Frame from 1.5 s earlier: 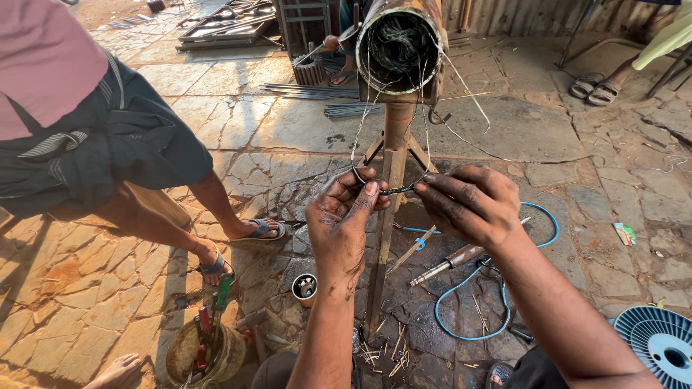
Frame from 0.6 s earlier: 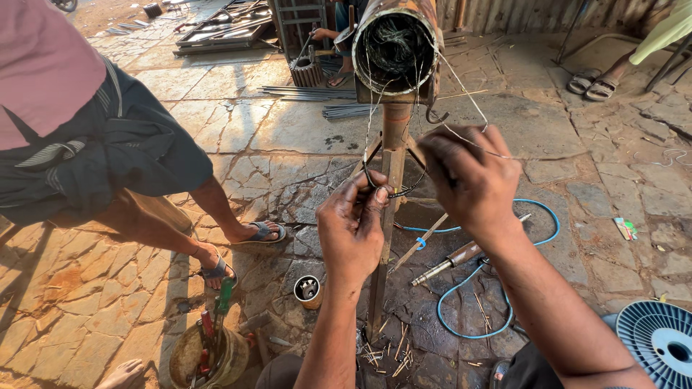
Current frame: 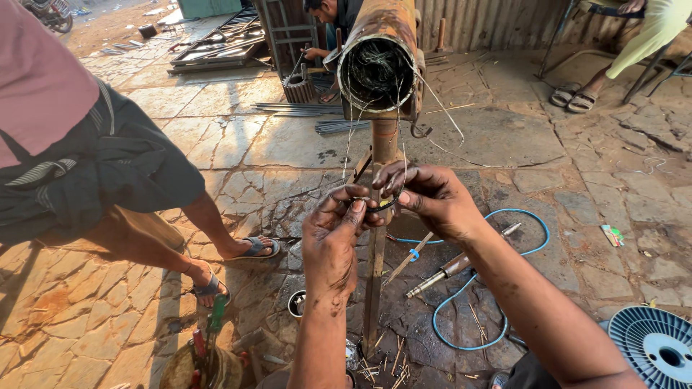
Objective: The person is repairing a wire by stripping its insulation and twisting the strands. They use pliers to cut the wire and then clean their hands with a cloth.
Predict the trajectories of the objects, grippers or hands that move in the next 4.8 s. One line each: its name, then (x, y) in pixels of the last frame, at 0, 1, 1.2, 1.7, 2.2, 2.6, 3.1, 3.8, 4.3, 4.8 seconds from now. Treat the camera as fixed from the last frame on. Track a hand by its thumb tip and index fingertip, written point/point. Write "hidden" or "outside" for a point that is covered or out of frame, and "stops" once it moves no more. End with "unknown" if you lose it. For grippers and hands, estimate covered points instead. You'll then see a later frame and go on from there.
black insulating tape strip: (382, 205) (397, 203) (394, 205) (398, 199) (366, 194) (377, 200) (378, 206) (379, 194) (378, 197) (387, 214)
spliced white wire loop: (378, 205) (390, 205) (389, 206) (390, 204) (369, 193) (377, 200) (376, 206) (377, 194) (377, 197) (384, 214)
left hand: (360, 201)/(365, 190) (390, 210)/(383, 204) (393, 211)/(386, 204) (388, 211)/(381, 206) (359, 196)/(350, 178) (357, 194)/(361, 177) (348, 203)/(349, 187) (363, 195)/(356, 189) (366, 200)/(362, 191) (370, 208)/(368, 193)
right hand: (399, 200)/(391, 191) (413, 194)/(409, 186) (429, 197)/(406, 175) (412, 196)/(407, 193) (424, 174)/(416, 162) (411, 186)/(403, 165) (403, 204)/(401, 190) (397, 190)/(395, 175) (387, 206)/(390, 197) (395, 231)/(395, 221)

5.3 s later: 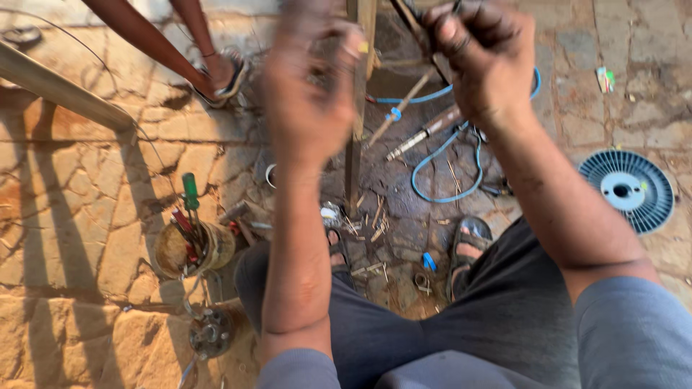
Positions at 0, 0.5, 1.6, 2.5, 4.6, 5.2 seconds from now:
black insulating tape strip: (435, 38) (412, 44) (398, 27) (405, 26) hidden hidden
spliced white wire loop: (385, 45) (403, 38) (391, 27) (397, 27) hidden hidden
left hand: (360, 28)/(355, 1) (400, 32)/(395, 9) (388, 27)/outside (390, 15)/outside (190, 248)/(187, 247) (178, 238)/(177, 238)
right hand: (443, 20)/(437, 20) (428, 35)/(423, 23) (426, 6)/outside outside (465, 186)/(459, 161) (429, 199)/(426, 177)

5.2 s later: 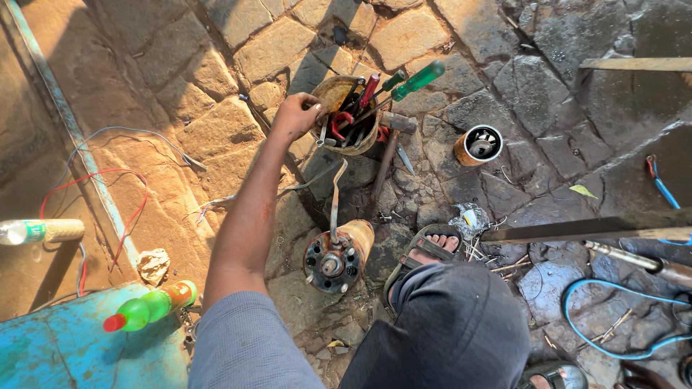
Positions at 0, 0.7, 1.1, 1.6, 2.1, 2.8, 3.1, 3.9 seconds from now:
metal snips: hidden hidden hidden (350, 135) outside outside outside outside
left hand: (320, 106)/(317, 101) (336, 128)/(332, 127) (360, 146)/(344, 143) (346, 136)/(327, 155) outside outside outside unknown
right hand: (592, 361)/(609, 330) (579, 360)/(594, 334) (574, 361)/(589, 335) (623, 369)/(641, 342) outside outside outside outside

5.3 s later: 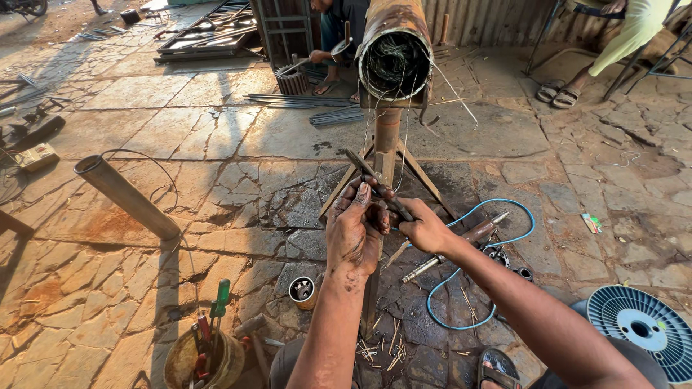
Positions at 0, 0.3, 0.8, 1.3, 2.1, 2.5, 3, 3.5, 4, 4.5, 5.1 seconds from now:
metal snips: (377, 185) (404, 203) (415, 217) (415, 198) (410, 195) (419, 255) outside outside (421, 375) stops
black insulating tape strip: (363, 178) (357, 178) (356, 182) (359, 181) (365, 188) (393, 177) hidden hidden hidden hidden hidden
spliced white wire loop: (378, 178) (378, 183) (376, 188) (377, 187) (376, 167) (375, 165) (373, 163) (371, 160) (359, 179) (369, 191) (355, 196)
single white lead wire: (456, 93) (456, 93) (456, 93) (456, 93) (456, 93) (456, 93) (456, 93) (456, 93) (456, 93) (411, 112) (409, 117)
left hand: (364, 186)/(373, 182) (362, 185)/(371, 181) (364, 186)/(376, 183) (368, 188)/(382, 187) (372, 191)/(383, 189) (390, 203)/(389, 189) (386, 233)/(385, 213) (431, 186)/(441, 173) (372, 197)/(384, 199) (368, 204)/(380, 204) (353, 208)/(366, 209)
right hand: (405, 228)/(395, 220) (411, 251)/(396, 235) (426, 278)/(410, 241) (437, 254)/(417, 210) (431, 251)/(413, 223) (439, 302)/(429, 272) (432, 388)/(422, 380) (415, 369)/(420, 375) (470, 168)/(456, 167) (420, 145)/(406, 134) (415, 160)/(401, 144)

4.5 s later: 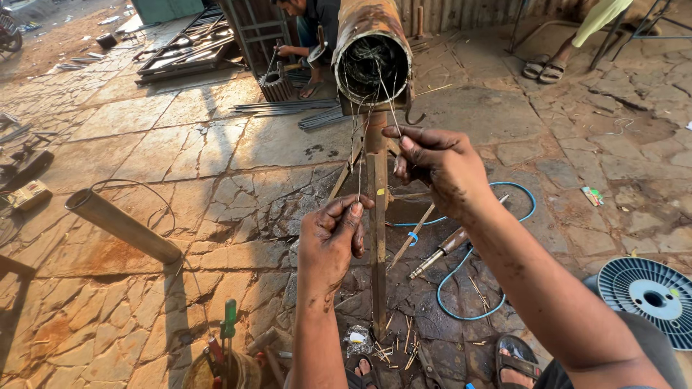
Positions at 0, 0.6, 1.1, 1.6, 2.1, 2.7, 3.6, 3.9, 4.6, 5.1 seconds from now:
rusty cylindrical motor housing: (371, 50) (371, 50) (371, 50) (371, 50) (371, 50) (371, 50) (371, 50) (371, 50) (395, 33) (383, 12)
spliced white wire loop: (359, 192) (345, 199) (346, 197) (345, 196) (353, 196) (361, 200) (384, 212) (387, 208) (414, 154) hidden
single white lead wire: (391, 109) (391, 114) (394, 109) (387, 114) (388, 79) (412, 107) (397, 98) (397, 98) hidden hidden
left hand: (359, 206)/(372, 205) (344, 212)/(357, 211) (346, 211)/(359, 211) (346, 209)/(358, 208) (352, 212)/(364, 208) (357, 214)/(364, 212) (387, 227)/(395, 218) (396, 228)/(399, 218) (411, 63)/(372, 40) (369, 51)/outside
right hand: (406, 140)/(391, 130) (403, 156)/(387, 141) (408, 152)/(392, 143) (397, 162)/(382, 152) (429, 119)/(416, 125) (417, 126)/(409, 124) (472, 285)/(466, 280) (474, 321)/(463, 312) (465, 326)/(460, 313) (474, 331)/(465, 314)

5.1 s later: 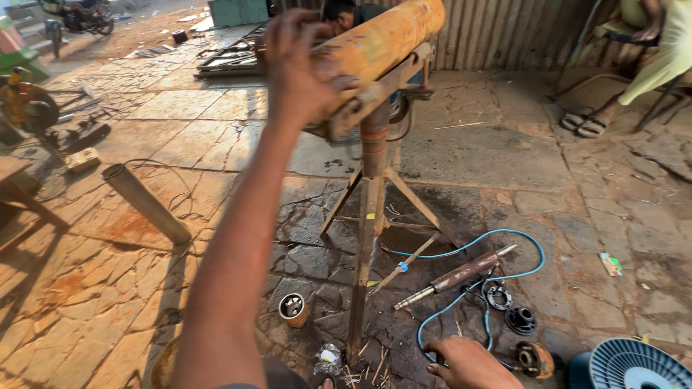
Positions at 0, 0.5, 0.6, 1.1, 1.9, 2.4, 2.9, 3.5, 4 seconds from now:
rusty cylindrical motor housing: (373, 50) (398, 70) (388, 77) (389, 85) (366, 75) stops
left hand: (355, 83)/(323, 30) (365, 63)/(388, 34) (355, 61)/(383, 33) (333, 86)/(368, 53) (312, 233)/(334, 233) (307, 238)/(336, 233) (304, 236)/(330, 232) (305, 235)/(330, 230) (307, 230)/(338, 225)
right hand: (431, 370)/(429, 351) (428, 353)/(428, 337) (427, 352)/(428, 336) (426, 356)/(427, 339) (424, 358)/(422, 336) (429, 363)/(425, 339) (433, 353)/(428, 343) (423, 352)/(427, 351) (422, 360)/(423, 344)

